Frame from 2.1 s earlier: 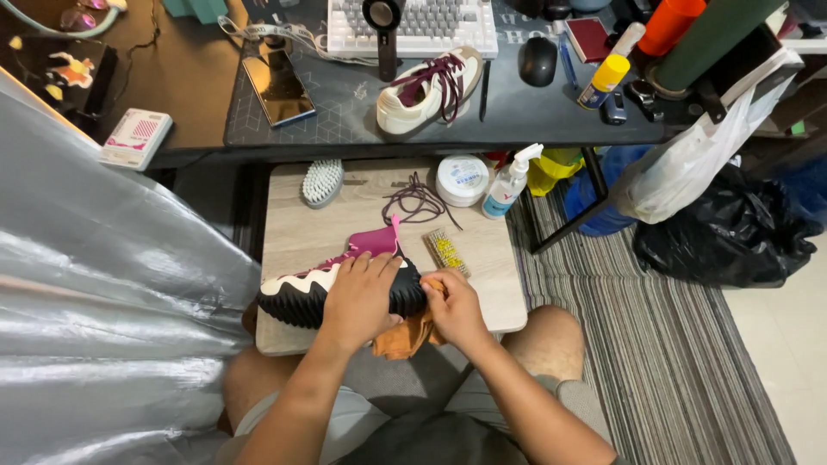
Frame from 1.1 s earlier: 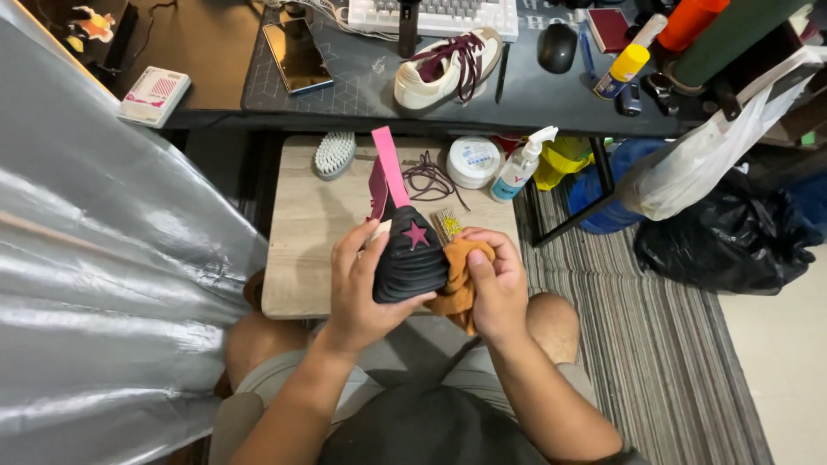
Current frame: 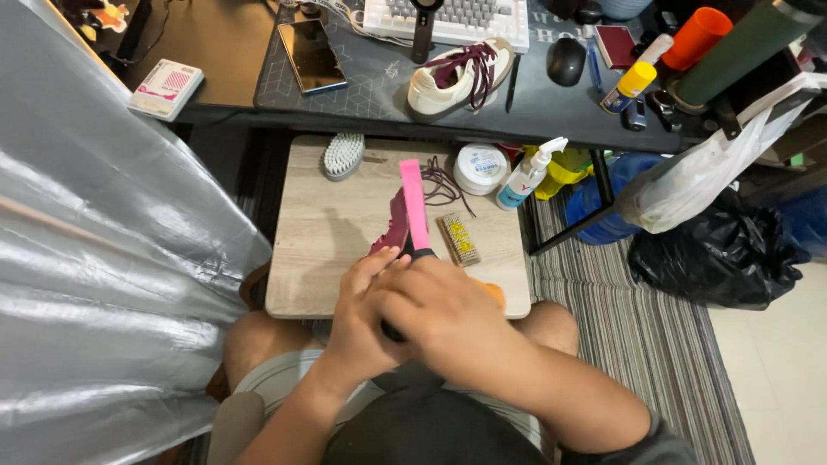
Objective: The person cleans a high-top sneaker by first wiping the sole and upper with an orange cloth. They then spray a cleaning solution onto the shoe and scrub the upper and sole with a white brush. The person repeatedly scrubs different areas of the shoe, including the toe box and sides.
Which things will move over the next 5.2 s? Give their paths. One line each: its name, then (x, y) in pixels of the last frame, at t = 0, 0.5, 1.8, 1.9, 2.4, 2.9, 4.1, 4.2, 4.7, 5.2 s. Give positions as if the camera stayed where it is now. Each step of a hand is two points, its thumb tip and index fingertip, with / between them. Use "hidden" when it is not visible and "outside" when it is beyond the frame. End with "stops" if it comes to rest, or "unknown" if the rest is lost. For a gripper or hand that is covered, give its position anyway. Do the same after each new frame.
purple high-top sneaker with black sole: (402, 248) (387, 274) (372, 256) (380, 257) (394, 261) (367, 244) (360, 229) (362, 229) (369, 232) (376, 236)
orange cloth: (486, 294) (435, 331) (433, 264) (437, 252) (442, 255) (385, 244) (398, 269) (413, 268) (402, 236) (407, 245)
left hand: (430, 329)/(400, 261) (413, 321)/(370, 254) (427, 292)/(349, 235) (426, 302)/(365, 232) (440, 313)/(398, 226) (389, 266)/(358, 206) (382, 259)/(338, 203) (389, 265)/(337, 205) (373, 273)/(353, 216) (385, 277)/(362, 214)
right hand: (379, 313)/(382, 306) (411, 286)/(410, 280) (427, 247)/(432, 227) (425, 250)/(425, 233) (424, 248)/(431, 222) (390, 259)/(375, 231) (417, 267)/(413, 255) (431, 266)/(428, 252) (390, 225)/(409, 205) (405, 243)/(409, 202)

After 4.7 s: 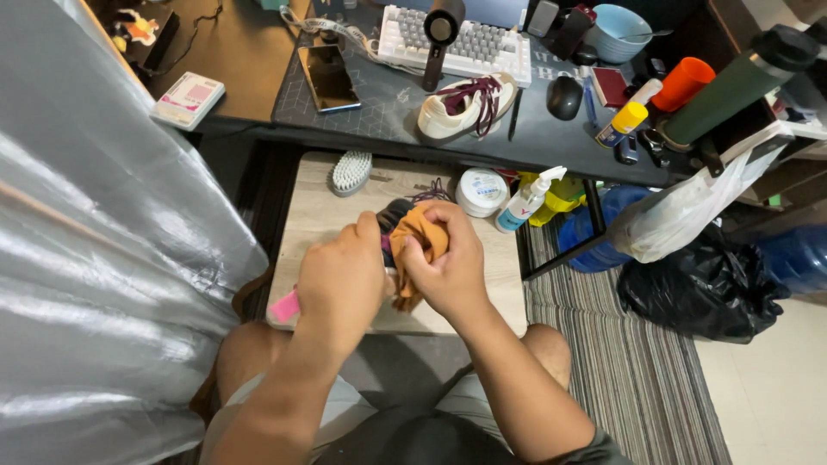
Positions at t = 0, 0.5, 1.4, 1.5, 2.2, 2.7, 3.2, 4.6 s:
purple high-top sneaker with black sole: (380, 243) (388, 247) (397, 253) (397, 252) (384, 251) (383, 245) (386, 259) (373, 248)
orange cloth: (416, 245) (421, 255) (429, 262) (431, 262) (420, 260) (420, 257) (426, 271) (406, 264)
left hand: (381, 283)/(366, 227) (393, 287)/(377, 225) (403, 298)/(387, 221) (403, 296)/(387, 219) (391, 294)/(369, 211) (392, 280)/(369, 218) (393, 302)/(374, 235) (379, 279)/(360, 221)
right hand: (406, 235)/(425, 217) (419, 252)/(424, 214) (430, 256)/(410, 220) (434, 246)/(408, 219) (426, 235)/(406, 199) (420, 255)/(409, 226) (413, 227)/(402, 214) (386, 273)/(409, 248)

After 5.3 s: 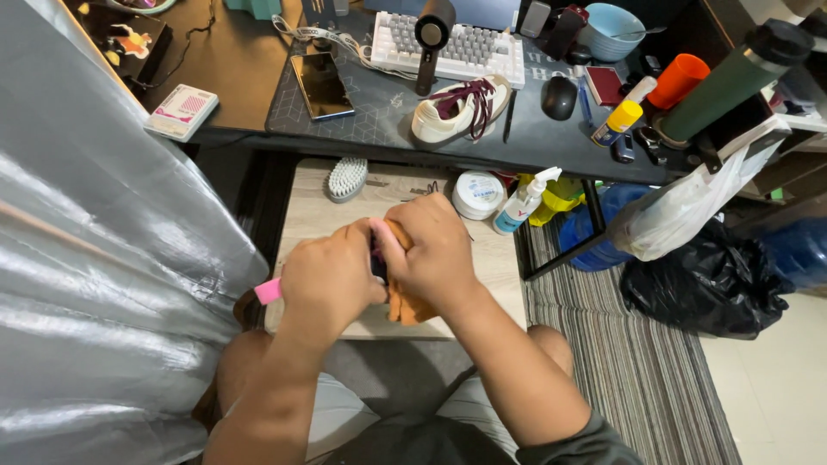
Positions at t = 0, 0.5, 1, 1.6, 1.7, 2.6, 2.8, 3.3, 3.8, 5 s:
purple high-top sneaker with black sole: (375, 261) (368, 243) (368, 266) (388, 273) (394, 271) (388, 261) (391, 267) (391, 269) (402, 268) (393, 263)
orange cloth: (406, 284) (385, 309) (383, 291) (442, 247) (467, 237) (457, 273) (454, 286) (450, 284) (456, 282) (449, 300)
left hand: (377, 275)/(360, 244) (379, 279)/(350, 212) (369, 304)/(363, 239) (411, 305)/(384, 254) (408, 312)/(385, 252) (412, 293)/(284, 239) (404, 292)/(306, 230) (405, 286)/(327, 241) (418, 318)/(431, 226) (410, 251)/(414, 239)
right hand: (373, 222)/(388, 224) (384, 311)/(390, 304) (354, 280)/(370, 240) (463, 160)/(453, 165) (519, 167)/(495, 168) (458, 236)/(465, 210) (467, 249)/(470, 221) (441, 289)/(462, 232) (451, 275)/(460, 233) (442, 291)/(441, 280)

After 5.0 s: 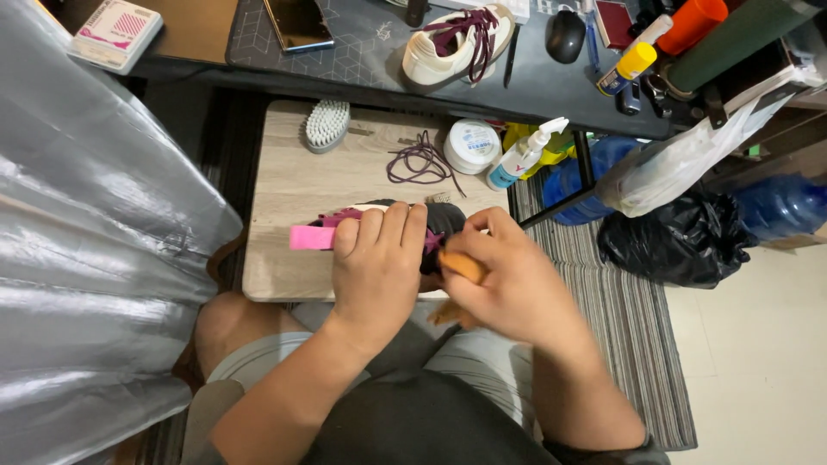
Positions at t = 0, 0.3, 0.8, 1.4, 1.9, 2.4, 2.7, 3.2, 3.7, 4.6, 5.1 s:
purple high-top sneaker with black sole: (394, 235) (394, 235) (396, 237) (379, 222) (367, 248) (342, 239) (334, 243) (337, 244) (343, 242) (389, 254) (380, 238)
orange cloth: (457, 278) (459, 262) (470, 297) (437, 247) (425, 282) (384, 302) (372, 304) (371, 297) (386, 285) (429, 233) (440, 274)
left hand: (413, 222)/(419, 209) (440, 266)/(414, 212) (416, 240)/(415, 214) (397, 261)/(297, 168) (324, 201)/(341, 198) (306, 195)/(330, 218) (297, 213)/(320, 233) (294, 200)/(319, 219) (309, 183)/(324, 203) (408, 293)/(369, 213) (412, 285)/(378, 229)
right hand: (449, 267)/(448, 256) (452, 248)/(437, 227) (451, 293)/(442, 289) (411, 207)/(431, 182) (405, 216)/(420, 202) (336, 270)/(384, 229) (376, 216)/(388, 218) (362, 301)/(382, 266) (366, 320)/(399, 265) (457, 211)/(442, 195) (472, 275)/(471, 245)

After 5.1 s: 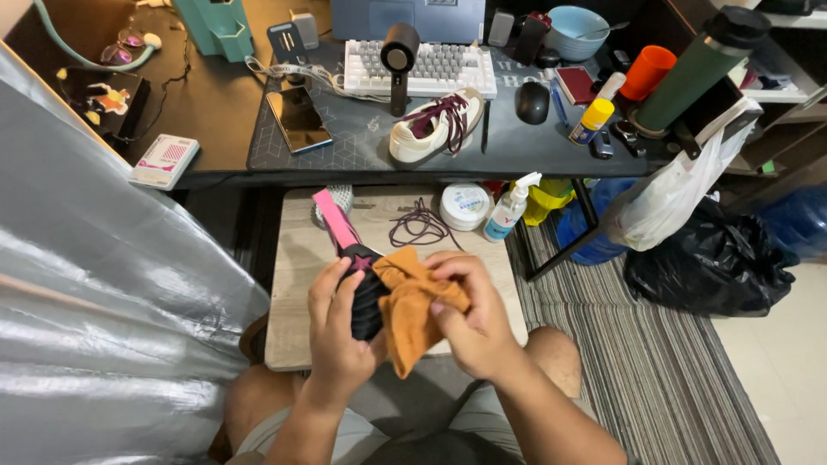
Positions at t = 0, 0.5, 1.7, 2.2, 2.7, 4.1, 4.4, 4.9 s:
purple high-top sneaker with black sole: (362, 282) (365, 289) (374, 289) (382, 304) (391, 303) (387, 290) (384, 288) (383, 295)
orange cloth: (413, 306) (423, 312) (411, 321) (420, 333) (422, 337) (412, 331) (416, 345) (420, 372)
left hand: (395, 320)/(360, 274) (412, 311)/(366, 281) (382, 338)/(338, 294) (407, 337)/(353, 288) (418, 331)/(367, 289) (409, 320)/(353, 278) (405, 317)/(357, 276) (403, 326)/(364, 280)
right hand: (442, 304)/(436, 277) (444, 313)/(434, 271) (402, 315)/(398, 291) (408, 316)/(397, 308) (413, 325)/(405, 304) (405, 325)/(399, 309) (398, 308)/(384, 295) (400, 298)/(387, 290)

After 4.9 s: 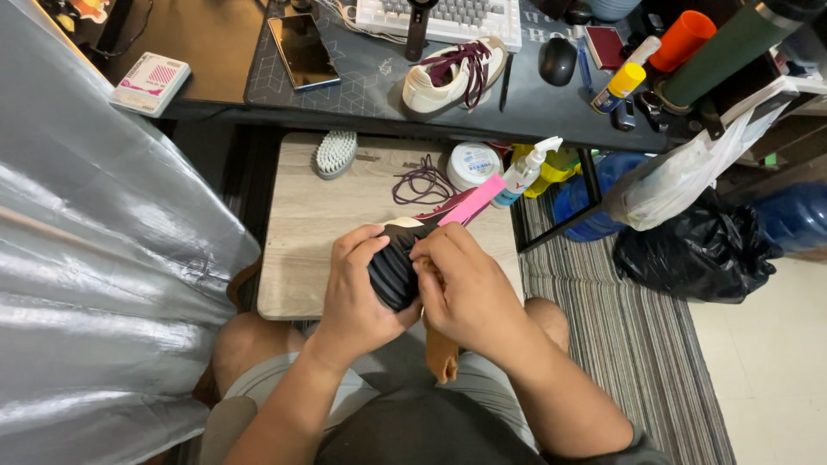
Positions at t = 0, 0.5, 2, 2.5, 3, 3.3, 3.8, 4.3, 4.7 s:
purple high-top sneaker with black sole: (402, 258) (409, 262) (364, 269) (350, 259) (352, 290) (369, 301) (380, 316) (390, 320) (394, 316)
orange cloth: (441, 341) (447, 342) (379, 280) (359, 342) (397, 335) (424, 346) (401, 300) (401, 290) (428, 280)
left hand: (419, 292)/(385, 241) (431, 302)/(401, 253) (382, 298)/(337, 237) (346, 291)/(289, 238) (376, 321)/(325, 253) (394, 329)/(342, 270) (397, 343)/(352, 287) (408, 346)/(362, 290) (418, 340)/(368, 292)
right hand: (424, 263)/(411, 254) (432, 243)/(426, 238) (391, 313)/(366, 257) (382, 344)/(362, 322) (340, 273)/(355, 259) (354, 250)/(386, 264) (384, 289)/(352, 252) (393, 253)/(414, 279) (406, 273)/(427, 192)

